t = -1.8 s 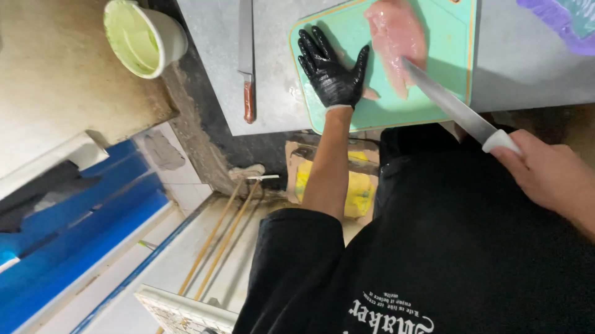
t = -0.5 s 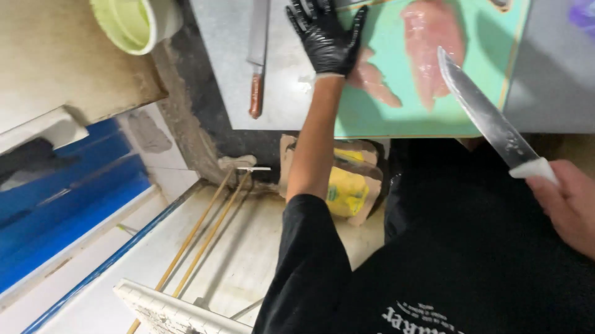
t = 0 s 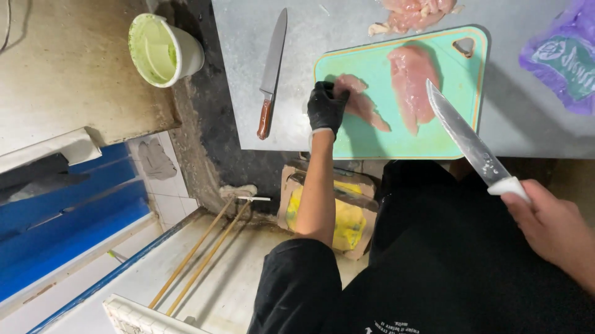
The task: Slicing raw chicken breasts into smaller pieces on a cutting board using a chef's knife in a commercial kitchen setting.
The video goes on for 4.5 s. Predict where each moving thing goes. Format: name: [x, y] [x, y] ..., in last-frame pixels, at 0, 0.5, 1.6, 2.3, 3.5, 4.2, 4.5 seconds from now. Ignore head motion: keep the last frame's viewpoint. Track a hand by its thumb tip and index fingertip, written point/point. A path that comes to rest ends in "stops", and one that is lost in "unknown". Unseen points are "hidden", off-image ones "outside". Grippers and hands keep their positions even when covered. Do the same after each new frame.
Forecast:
white-handled chef's knife: [474, 147] [492, 136] [551, 113] [562, 103] [515, 117] [456, 88] [448, 115]
raw chicken breast fillet: [414, 83] [414, 83] [414, 83] [429, 81] [435, 92] [436, 82] [429, 88]
narrow raw chicken strip: [360, 101] [354, 81] outside hidden hidden hidden hidden
left hand: [348, 89]/[332, 88] [346, 80]/[348, 84] [425, 27]/[405, 6] [421, 42]/[422, 49] [420, 122]/[431, 95] [434, 108]/[451, 81] [433, 110]/[445, 83]
right hand: [509, 198]/[513, 202] [530, 191]/[532, 199] [575, 169]/[567, 173] outside [559, 153]/[560, 168] [458, 119]/[460, 142] [449, 141]/[452, 159]

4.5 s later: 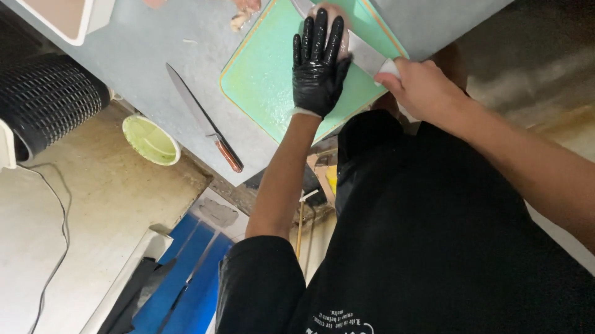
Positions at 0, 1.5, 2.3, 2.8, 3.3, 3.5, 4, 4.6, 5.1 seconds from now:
white-handled chef's knife: [361, 51] [367, 154] [381, 104] [370, 75] [362, 119] [376, 134] [399, 67] [386, 59] [362, 42]
raw chicken breast fillet: [330, 35] [333, 38] [328, 56] [328, 56] [328, 56] [328, 56] [328, 56] [328, 49] [328, 44]
thin raw chicken slice: hidden hidden [295, 46] [306, 62] [280, 70] [250, 85] outside outside outside
left hand: [349, 53]/[339, 21] [336, 47]/[320, 15] [289, 39]/[283, 30] [289, 41]/[287, 31] [262, 64]/[256, 53] [238, 85]/[233, 78] outside [337, 56]/[331, 22] [339, 57]/[330, 20]
right hand: [379, 76]/[399, 87] [398, 171]/[405, 175] [415, 126]/[428, 140] [399, 100]/[421, 111] [396, 137]/[412, 142] [411, 153]/[422, 155] [431, 111]/[436, 116] [428, 107]/[419, 72] [397, 80]/[387, 47]

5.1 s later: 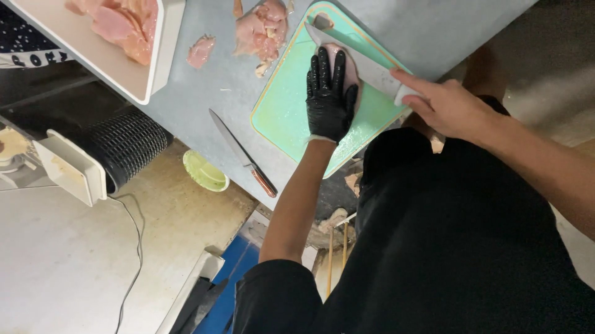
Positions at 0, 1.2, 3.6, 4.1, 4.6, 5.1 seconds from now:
white-handled chef's knife: [370, 71] [383, 97] [392, 149] [394, 157] [379, 108] [348, 98]
raw chicken breast fillet: [342, 74] [342, 75] [353, 105] [354, 107] [342, 99] [342, 99]
left hand: [353, 85]/[340, 55] [355, 87]/[344, 56] [348, 80]/[334, 82] [345, 75]/[336, 76] [306, 84]/[302, 87] [305, 87]/[300, 81]
right hand: [409, 101]/[396, 71] [431, 120]/[410, 92] [435, 181]/[419, 151] [442, 192]/[424, 160] [418, 149]/[409, 115] [368, 122]/[359, 93]

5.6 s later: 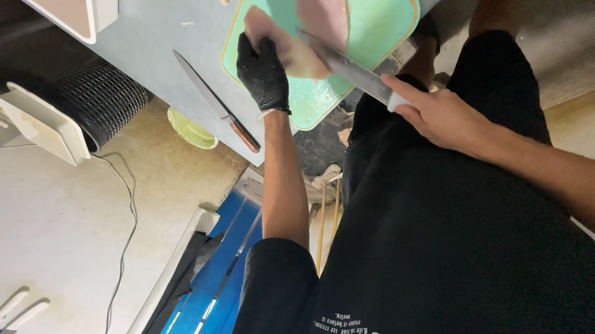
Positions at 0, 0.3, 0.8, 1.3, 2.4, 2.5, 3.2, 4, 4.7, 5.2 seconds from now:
white-handled chef's knife: [353, 73] [380, 93] [343, 69] [359, 91] [350, 84] [356, 90] [404, 46] outside [417, 3] outside
raw chicken breast fillet: [324, 20] [324, 20] [324, 20] [324, 20] [324, 20] [324, 20] [324, 20] [317, 10] outside outside
oval raw chicken slice: [286, 46] [280, 66] [281, 74] [275, 107] [260, 58] stops
left hand: [264, 42]/[263, 50] [256, 68]/[256, 76] [261, 83]/[262, 92] [262, 121]/[262, 126] [311, 59]/[310, 55] [308, 64]/[307, 59] outside [304, 35]/[298, 44] outside outside
right hand: [401, 112]/[388, 75] [432, 127]/[413, 93] [395, 102]/[378, 69] [414, 121]/[393, 89] [399, 136]/[383, 94] [404, 142]/[386, 99] [465, 97]/[453, 39] [475, 59]/outside [447, 61]/[464, 58] [405, 33]/[419, 37]

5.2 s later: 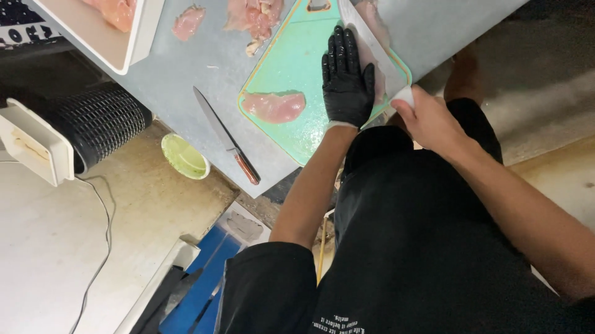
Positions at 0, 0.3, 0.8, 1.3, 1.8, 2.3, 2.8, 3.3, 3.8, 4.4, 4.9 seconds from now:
white-handled chef's knife: [379, 58] [383, 76] [389, 105] [391, 119] [391, 126] [411, 141] [396, 105] [389, 115] [410, 133] [425, 101] [476, 55]
raw chicken breast fillet: [372, 46] [372, 57] [372, 70] [367, 65] [364, 57] [366, 58] [370, 53] [370, 53] [370, 53] [370, 53] [384, 36]
oval raw chicken slice: [273, 106] [273, 106] [273, 106] [273, 106] [273, 106] [273, 106] [273, 106] [273, 106] [273, 106] [294, 100] outside
small raw chicken slice: hidden hidden hidden hidden [351, 68] [346, 70] [348, 74] [345, 81] [263, 96] hidden hidden
left hand: [371, 64]/[348, 32] [372, 64]/[344, 34] [371, 67]/[345, 44] [366, 66]/[340, 40] [359, 81]/[349, 75] [342, 63]/[337, 70] [334, 65]/[333, 71] [330, 67]/[333, 75] [277, 100]/[269, 99] [289, 113]/[290, 95] [381, 51]/[352, 27]
right hand: [398, 102]/[408, 106] [399, 112]/[409, 119] [403, 136]/[414, 141] [409, 152]/[414, 155] [410, 158]/[426, 158] [440, 175]/[458, 173] [426, 143]/[439, 148] [414, 151]/[433, 150] [441, 167]/[463, 169] [461, 145]/[478, 148] [512, 110]/[522, 111]

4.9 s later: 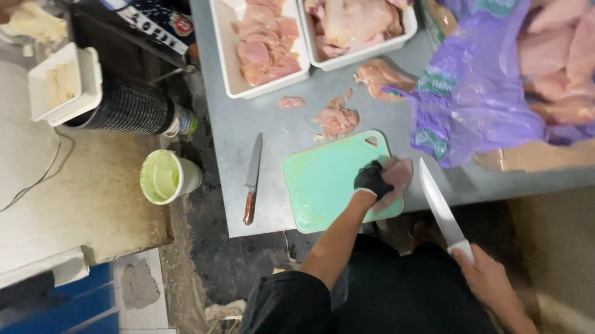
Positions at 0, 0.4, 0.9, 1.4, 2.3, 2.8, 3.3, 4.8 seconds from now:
white-handled chef's knife: [444, 213] [449, 182] [461, 181] [472, 180] [500, 168] [565, 160] outside [487, 152]
raw chicken breast fillet: [394, 181] [398, 173] [409, 183] [294, 65] [283, 56] stops
thick whole chicken breast: [544, 51] [544, 51] [544, 51] [544, 51] [544, 51] [544, 51] [531, 52] [353, 154]
left hand: [390, 187]/[379, 166] [402, 177]/[383, 167] [400, 180]/[405, 186] [298, 75]/[262, 77] [385, 129]/[374, 122] [521, 91]/[506, 76] [516, 61]/[523, 37] [349, 150]/[342, 156]
right hand: [457, 251]/[460, 258] [466, 215]/[464, 220] unknown

